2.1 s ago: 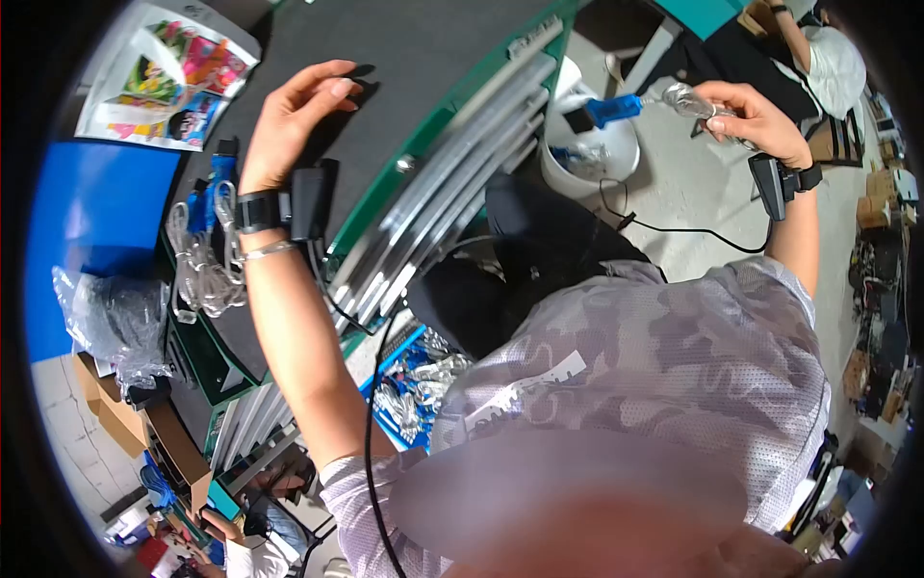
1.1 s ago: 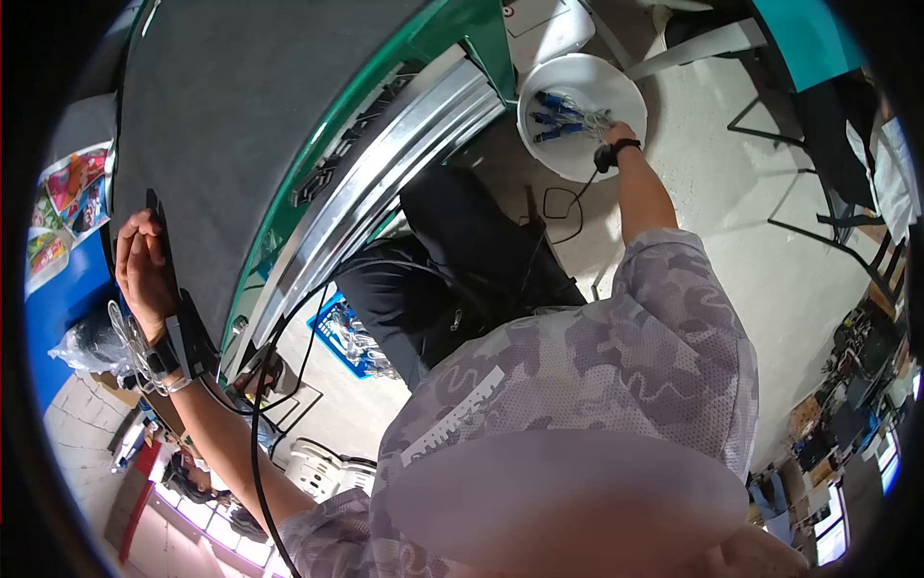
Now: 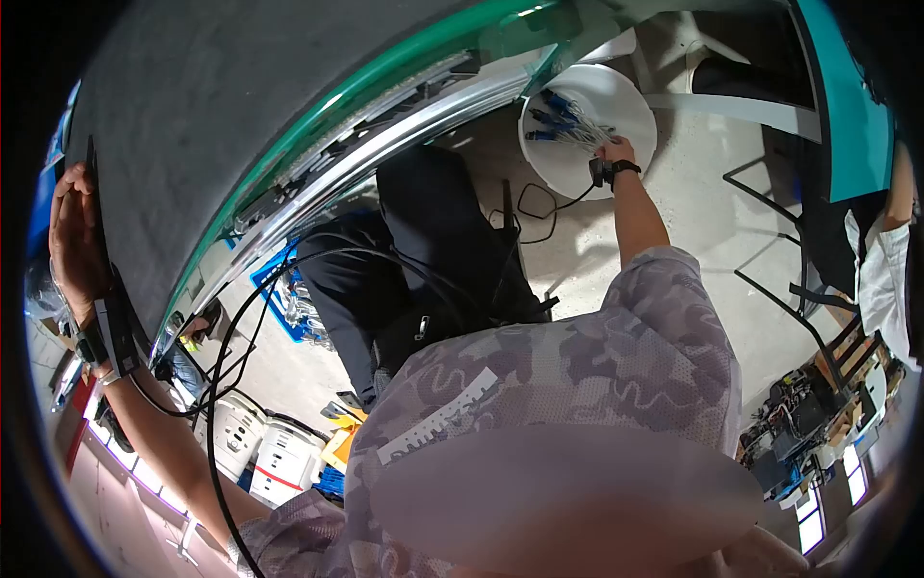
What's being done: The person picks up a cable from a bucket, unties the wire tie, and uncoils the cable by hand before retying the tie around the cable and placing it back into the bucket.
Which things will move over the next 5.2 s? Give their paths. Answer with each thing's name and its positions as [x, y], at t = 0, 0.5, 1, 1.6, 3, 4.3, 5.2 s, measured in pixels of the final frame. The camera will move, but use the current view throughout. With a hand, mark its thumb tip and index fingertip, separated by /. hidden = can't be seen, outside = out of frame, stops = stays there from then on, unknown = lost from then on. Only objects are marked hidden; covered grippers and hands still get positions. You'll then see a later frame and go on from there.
coiled silver cable with blue connector: [84, 299] [84, 299] [84, 299] [68, 275] hidden hidden hidden
left hand: [59, 213]/[75, 170] [67, 191]/[83, 151] [75, 195]/[84, 171] [85, 284]/[71, 275] unknown

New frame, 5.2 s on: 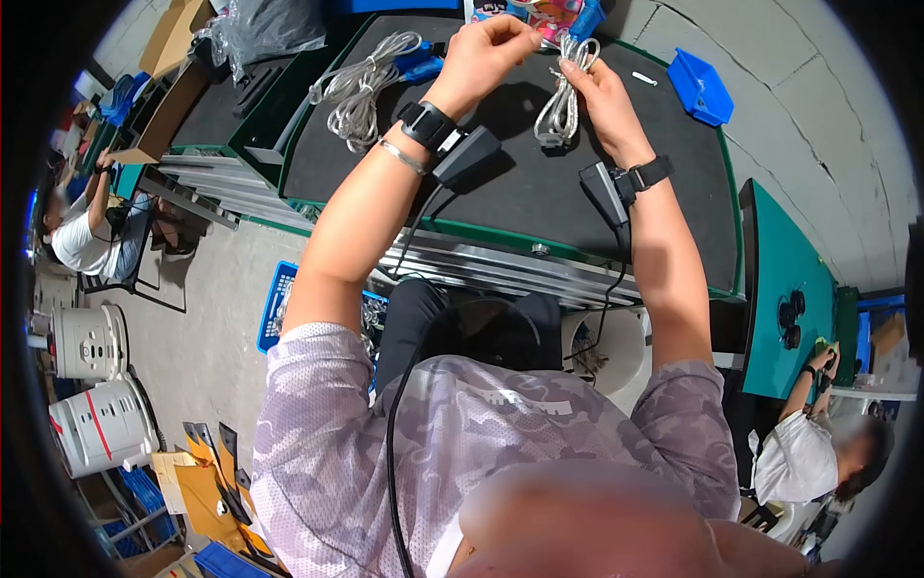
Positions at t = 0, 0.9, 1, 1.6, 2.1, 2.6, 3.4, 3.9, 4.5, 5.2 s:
coiled silver cable with blue connector: [567, 84] [566, 87] [572, 81] [580, 84] [586, 80] [583, 85] [581, 81] [598, 76] [593, 83] [593, 83]
white wire twist tie: [553, 58] [553, 82] [561, 78] [576, 66] [577, 73] [577, 76] [571, 73] [535, 58] hidden hidden
left hand: [537, 46]/[537, 47] [538, 74]/[540, 88] [542, 76]/[545, 91] [559, 79]/[564, 59] [558, 71]/[560, 77] [565, 70]/[566, 84] [558, 68]/[551, 70] [520, 70]/[514, 64] [571, 86]/[560, 98] [560, 60]/[553, 80]
right hand: [564, 64]/[560, 65] [563, 63]/[559, 56] [570, 59]/[567, 52] [587, 53]/[572, 55] [592, 53]/[578, 43] [592, 57]/[567, 54] [582, 61]/[583, 60] [614, 54]/[604, 46] [608, 63]/[579, 26] [619, 66]/[584, 28]

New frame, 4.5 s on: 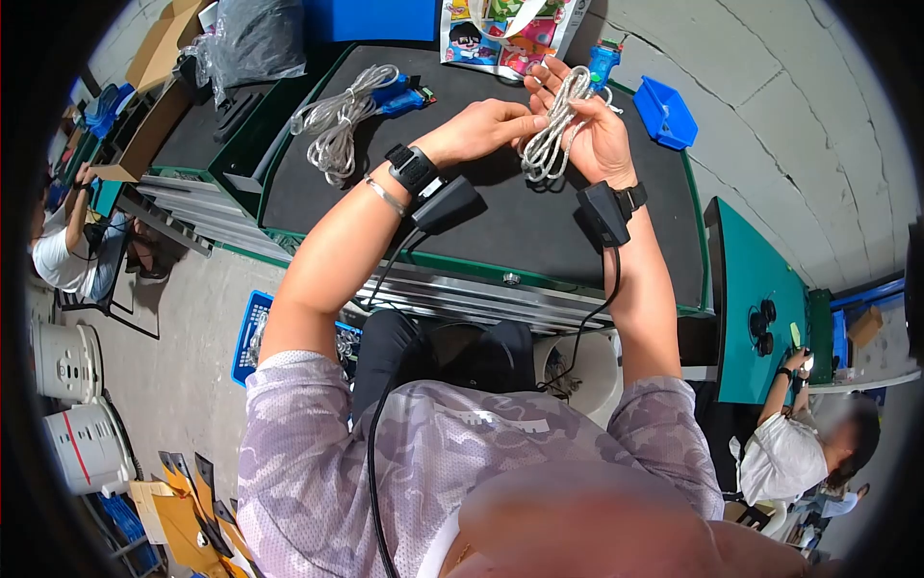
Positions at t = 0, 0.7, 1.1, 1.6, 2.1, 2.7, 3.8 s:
coiled silver cable with blue connector: [562, 117] [562, 117] [561, 117] [556, 116] [555, 110] [546, 115] [586, 131]
left hand: [541, 121]/[530, 132] [531, 97]/[524, 115] [549, 133]/[534, 108] [541, 110]/[541, 109] [538, 109]/[533, 91] [528, 140]/[525, 126] [521, 85]/[535, 74]
right hand: [577, 98]/[550, 62] [587, 100]/[555, 63] [584, 104]/[555, 65] [583, 107]/[551, 62] [571, 93]/[555, 66] [558, 96]/[555, 73] [615, 83]/[593, 75]

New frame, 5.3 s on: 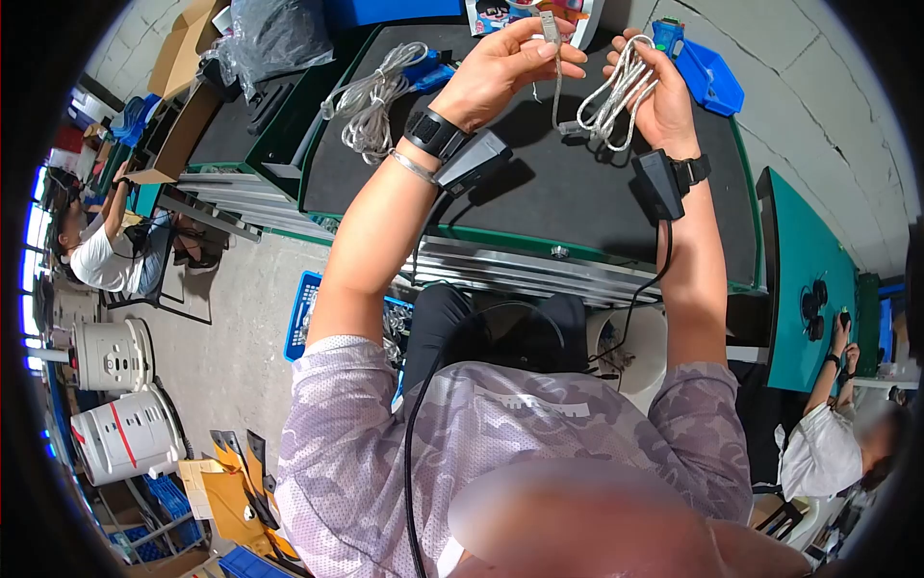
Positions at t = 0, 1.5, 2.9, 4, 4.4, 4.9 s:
coiled silver cable with blue connector: [618, 91] [625, 97] [588, 103] [576, 92] [571, 99] [561, 86]
left hand: [555, 44]/[572, 29] [586, 106]/[600, 93] [589, 82]/[587, 78] [600, 95]/[599, 84] [595, 91]/[609, 90] [589, 87]/[602, 83]
right hand: [644, 46]/[625, 34] [640, 44]/[629, 30] [605, 50]/[582, 38] [635, 37]/[585, 21] [631, 38]/[588, 23] [629, 37]/[598, 15]

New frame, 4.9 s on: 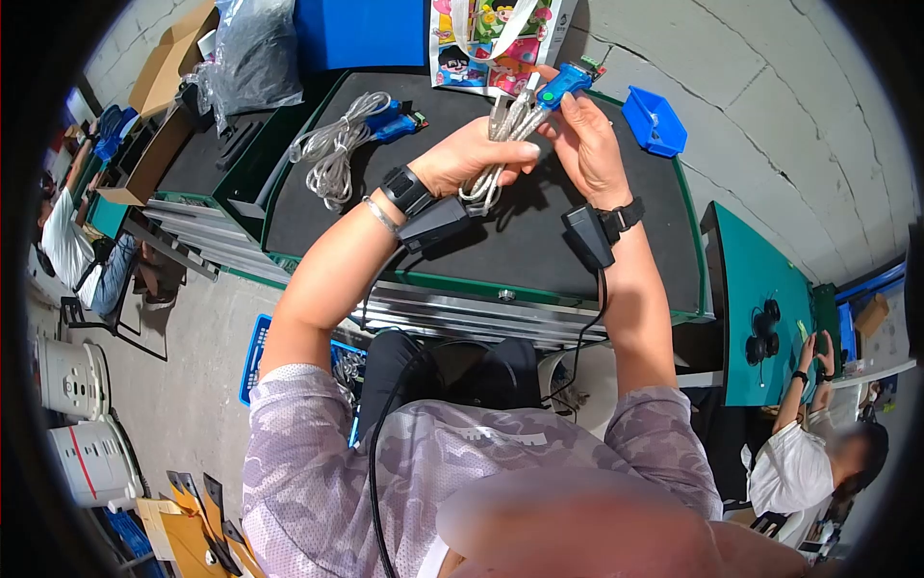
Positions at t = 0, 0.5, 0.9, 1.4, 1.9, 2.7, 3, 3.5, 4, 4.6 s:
coiled silver cable with blue connector: [508, 140] [493, 125] [500, 136] [501, 140] [502, 147] [507, 165] [505, 164] [503, 157] [508, 165] [478, 123]
left hand: [533, 141]/[546, 136] [517, 112]/[516, 116] [523, 122]/[530, 126] [532, 132]/[518, 141] [538, 147]/[527, 152] [539, 164]/[541, 167] [541, 156]/[531, 168] [540, 149]/[530, 153] [544, 162]/[534, 163] [494, 91]/[511, 106]
right hand: [573, 92]/[547, 71] [596, 86]/[570, 76] [586, 88]/[560, 76] [593, 87]/[552, 68] [587, 92]/[561, 67] [546, 108]/[549, 94] [545, 104]/[549, 94] [595, 88]/[565, 70] [604, 97]/[585, 88] [511, 118]/[488, 133]

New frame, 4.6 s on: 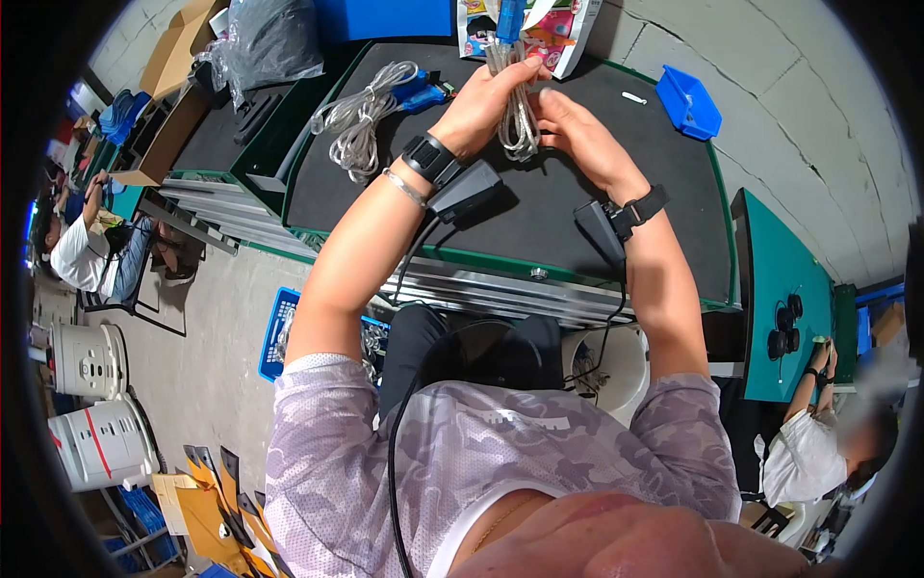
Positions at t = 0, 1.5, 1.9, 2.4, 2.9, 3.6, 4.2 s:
coiled silver cable with blue connector: [514, 94] [569, 87] [552, 96] [559, 83] [560, 71] [554, 72] [525, 79]
white wire twist tie: hidden [534, 113] [544, 83] [579, 84] [576, 85] [566, 87] [548, 91]
left hand: [531, 62]/[549, 78] [513, 117]/[507, 110] [524, 79]/[531, 78] [527, 78]/[538, 81] [542, 87]/[546, 92] [544, 86]/[550, 93] [556, 88]/[547, 116]
right hand: [550, 90]/[523, 105] [581, 84]/[557, 103] [564, 90]/[538, 93] [568, 86]/[560, 83] [571, 81]/[572, 81] [566, 85]/[561, 73] [549, 100]/[543, 75]

